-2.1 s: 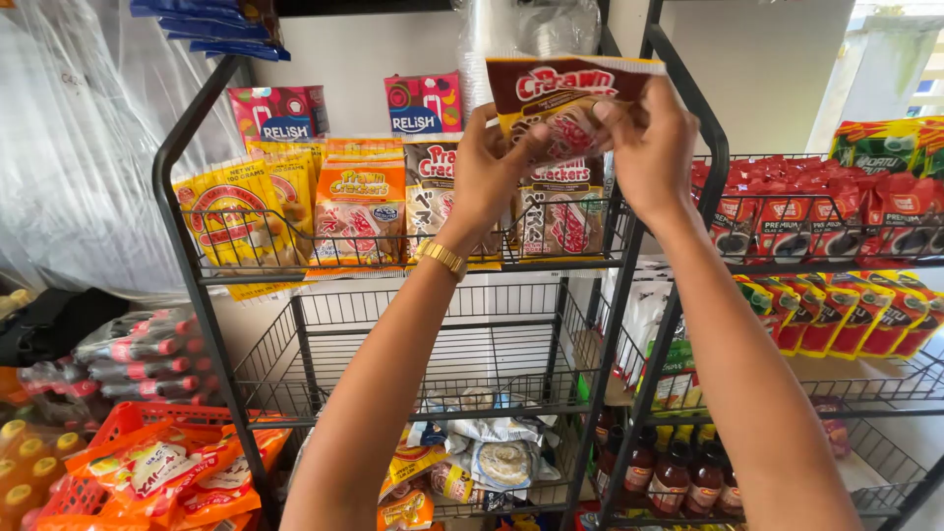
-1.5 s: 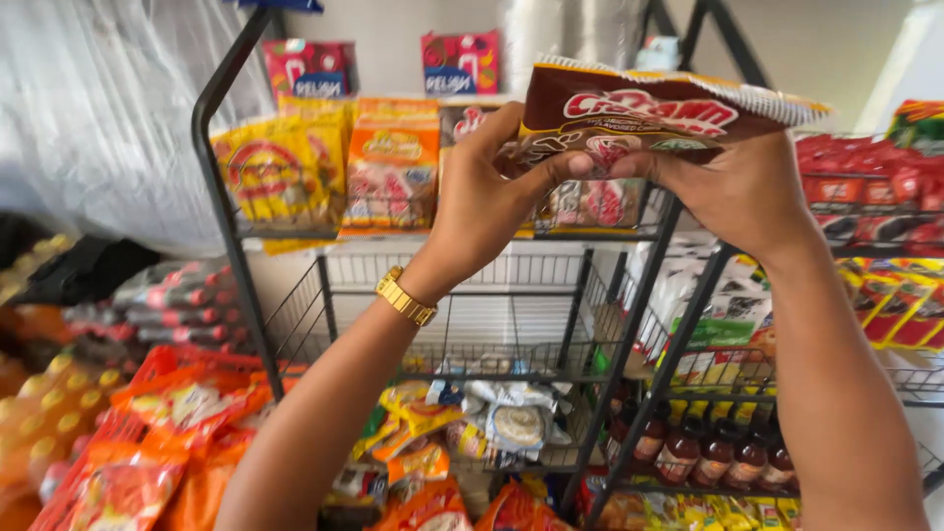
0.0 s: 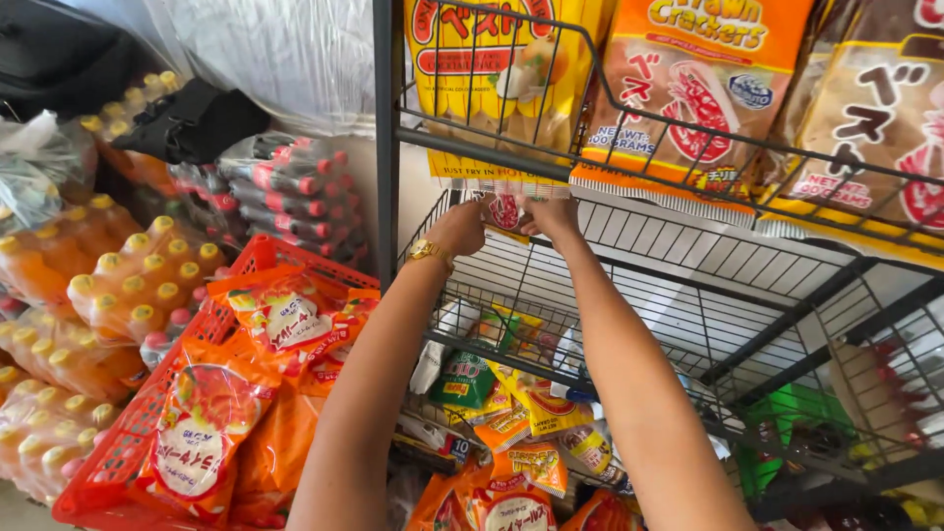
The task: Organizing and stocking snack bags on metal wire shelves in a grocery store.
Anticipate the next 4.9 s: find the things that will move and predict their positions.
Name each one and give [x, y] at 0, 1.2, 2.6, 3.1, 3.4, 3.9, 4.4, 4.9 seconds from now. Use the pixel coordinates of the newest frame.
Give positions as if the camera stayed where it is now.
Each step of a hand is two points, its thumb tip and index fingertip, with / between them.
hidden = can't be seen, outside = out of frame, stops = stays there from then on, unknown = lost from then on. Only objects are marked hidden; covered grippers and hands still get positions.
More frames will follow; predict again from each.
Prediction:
brown prawn crackers bag: [504, 208] [505, 217] [510, 217] [506, 218] [504, 216] [502, 223] [521, 221] [600, 314]
left hand: [477, 226]/[492, 222] [468, 236]/[477, 227] [472, 236]/[473, 231] [471, 234]/[471, 229] [470, 232]/[472, 228] [475, 231]/[480, 220] [497, 227]/[505, 229] [683, 380]/[701, 368]
right hand: [518, 196]/[529, 195] [530, 201]/[539, 202] [543, 181]/[560, 167] [542, 192]/[544, 185] [544, 195]/[546, 184] [525, 223]/[512, 211] [615, 450]/[592, 401] outside

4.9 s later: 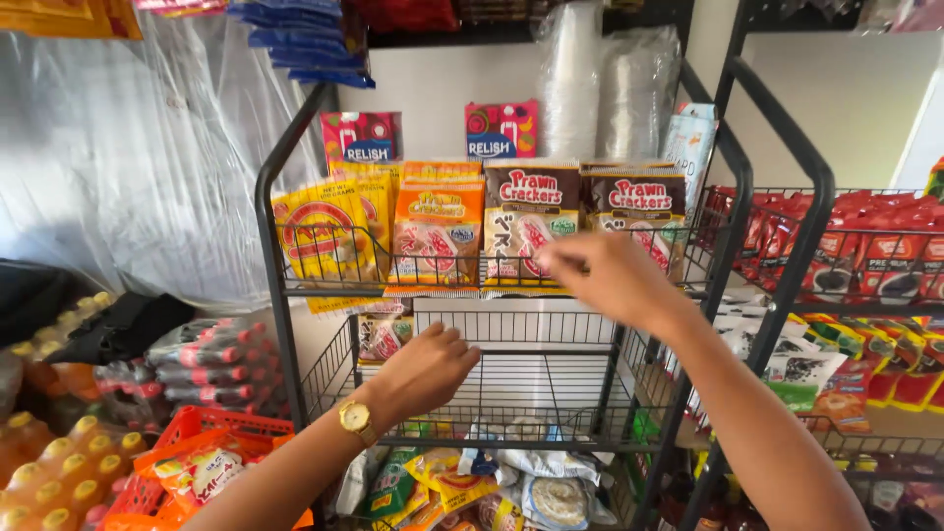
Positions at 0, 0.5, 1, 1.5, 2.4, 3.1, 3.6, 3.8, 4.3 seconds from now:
brown prawn crackers bag: [529, 226] [529, 226] [542, 223] [541, 222] [577, 157] [420, 359] [406, 327] [398, 327] [395, 335]
left hand: [453, 369]/[462, 362] [492, 220]/[480, 206] [518, 247]/[488, 260] [516, 248]/[485, 256] [524, 186]/[506, 193] [379, 359]/[381, 358] [381, 330]/[375, 313] [372, 330]/[374, 319] [368, 338]/[376, 323]
right hand: [542, 265]/[540, 253] [593, 209]/[593, 214] [583, 234]/[591, 245] [586, 244]/[593, 245] [624, 192]/[626, 187] [442, 369]/[446, 354] [412, 336]/[428, 326] [398, 330]/[407, 327] [397, 336]/[409, 330]

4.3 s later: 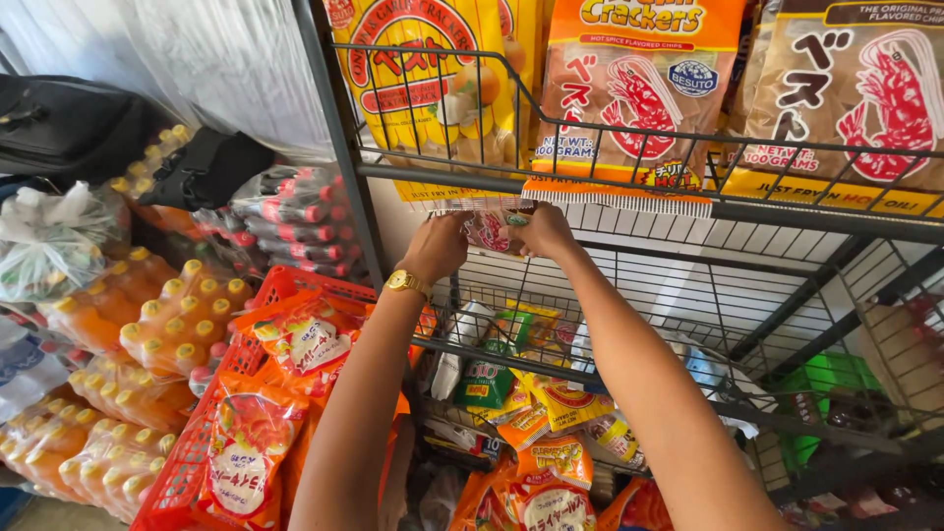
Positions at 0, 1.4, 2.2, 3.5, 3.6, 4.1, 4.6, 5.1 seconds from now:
left hand: [463, 237]/[474, 216] [465, 237]/[473, 216] [470, 249]/[484, 220] [467, 250]/[489, 223] [465, 253]/[489, 227] [462, 256]/[482, 230] [461, 259]/[477, 234] [464, 252]/[474, 238]
right hand: [500, 234]/[514, 224] [504, 230]/[509, 229] [511, 227]/[521, 238] [514, 271]/[526, 264] [512, 269]/[526, 247] [502, 242]/[518, 247] [495, 249]/[504, 242] [499, 264]/[508, 255]

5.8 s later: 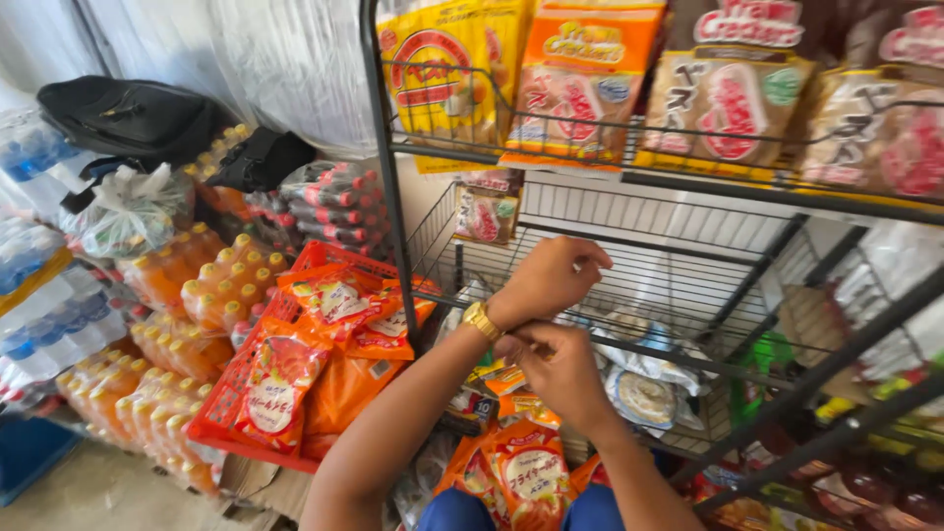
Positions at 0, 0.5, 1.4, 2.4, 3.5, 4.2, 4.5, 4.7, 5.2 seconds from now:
brown prawn crackers bag: [730, 89] [730, 89] [746, 77] [746, 71] [649, 241] [499, 213] [493, 214] stops
left hand: [596, 269]/[611, 267] [705, 282]/[716, 273] [695, 75]/[667, 78] [702, 126]/[658, 123] [536, 249]/[561, 199] [468, 215]/[459, 200] [464, 220]/[463, 204] [465, 223]/[464, 207] [468, 238]/[466, 219]
right hand: [499, 344]/[498, 341] [586, 395]/[579, 392] [786, 74]/[827, 86] [767, 119]/[865, 56] [706, 252]/[707, 195] [505, 231]/[514, 222] [495, 224]/[504, 220] stops

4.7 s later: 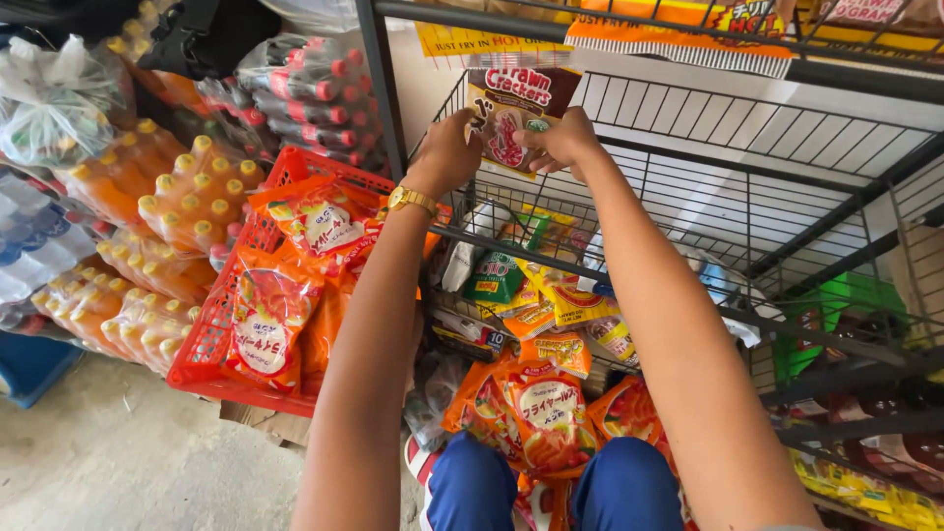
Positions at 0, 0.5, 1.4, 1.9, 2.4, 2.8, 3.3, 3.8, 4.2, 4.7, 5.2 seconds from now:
left hand: [476, 136]/[474, 113] [480, 157]/[476, 129] [477, 180]/[484, 140] [477, 181]/[483, 138] [477, 180]/[483, 140] [477, 175]/[481, 140] [479, 177]/[490, 160] [478, 177]/[489, 160] [476, 171]/[487, 162] [480, 154]/[472, 160] [478, 157]/[474, 167]
right hand: [516, 137]/[527, 130] [513, 141]/[522, 137] [524, 131]/[533, 136] [515, 157]/[528, 156] [518, 171]/[530, 161] [516, 169]/[526, 155] [514, 168]/[536, 158] stops

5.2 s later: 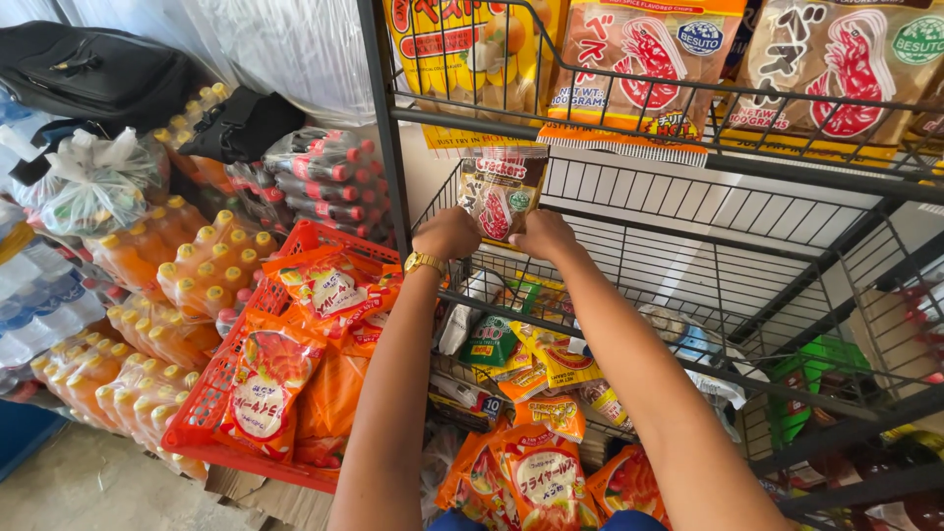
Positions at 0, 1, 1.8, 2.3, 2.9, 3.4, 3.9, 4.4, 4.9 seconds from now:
brown prawn crackers bag: [499, 199] [502, 202] [680, 295] stops
left hand: [474, 230]/[470, 239] [487, 212]/[479, 215] outside outside outside outside outside/[942, 124] outside outside
right hand: [510, 242]/[525, 230] [574, 315]/[572, 286] outside outside outside outside outside outside unknown

